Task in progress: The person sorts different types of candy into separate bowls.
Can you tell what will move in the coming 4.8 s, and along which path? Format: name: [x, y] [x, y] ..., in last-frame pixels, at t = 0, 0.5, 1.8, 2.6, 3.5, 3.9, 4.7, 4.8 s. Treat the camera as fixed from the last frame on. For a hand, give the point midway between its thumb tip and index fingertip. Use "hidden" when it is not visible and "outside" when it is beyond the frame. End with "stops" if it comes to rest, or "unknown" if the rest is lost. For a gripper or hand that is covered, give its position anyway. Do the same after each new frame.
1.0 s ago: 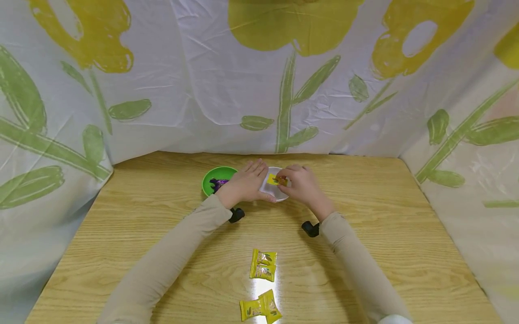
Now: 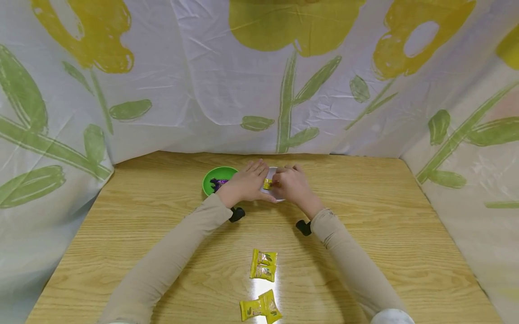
yellow wrapped candy: [264, 257] [264, 257] [263, 257] [263, 254] [273, 216] [282, 192] [272, 188] [272, 188]
right hand: [268, 186] [266, 189] [258, 257] [258, 254] [268, 218] [277, 193] [270, 194] [269, 194]

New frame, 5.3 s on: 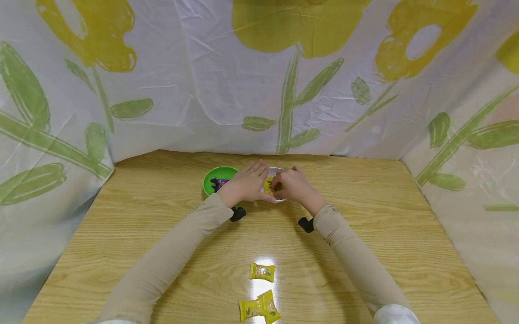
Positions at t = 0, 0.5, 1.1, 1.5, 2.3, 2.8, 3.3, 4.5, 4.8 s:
yellow wrapped candy: [263, 272] [263, 272] [263, 272] [263, 272] [259, 273] [260, 269] [271, 228] [270, 186] [270, 186]
right hand: [268, 193] [268, 186] [262, 210] [259, 250] [258, 274] [259, 269] [265, 229] [267, 196] [266, 196]

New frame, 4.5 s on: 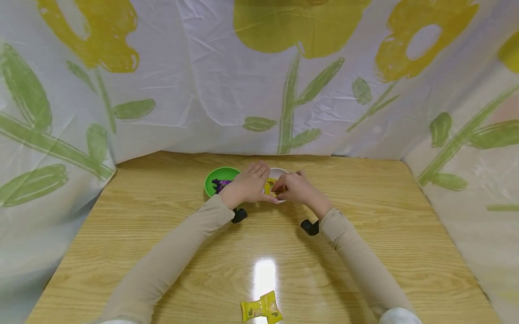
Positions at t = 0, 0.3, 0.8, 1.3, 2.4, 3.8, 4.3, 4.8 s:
yellow wrapped candy: [253, 310] [253, 310] [253, 310] [253, 310] [251, 309] [259, 246] [277, 189] [277, 184]
right hand: [268, 196] [267, 196] [269, 187] [261, 213] [249, 310] [253, 247] [269, 191] [273, 185]

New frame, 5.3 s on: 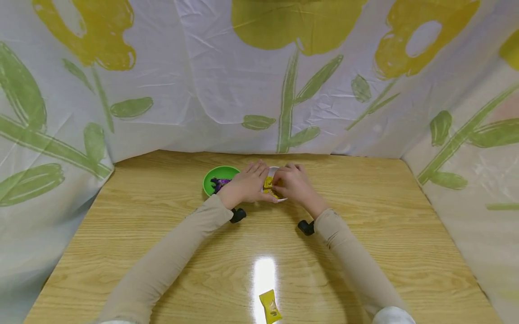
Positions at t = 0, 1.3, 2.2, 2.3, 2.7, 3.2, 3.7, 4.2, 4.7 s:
yellow wrapped candy: [271, 306] [271, 306] [262, 303] [263, 300] [264, 287] [276, 240] [276, 187] [272, 186] [270, 186]
right hand: [268, 187] [266, 267] [259, 304] [261, 300] [261, 285] [269, 240] [274, 189] [268, 191] [267, 191]

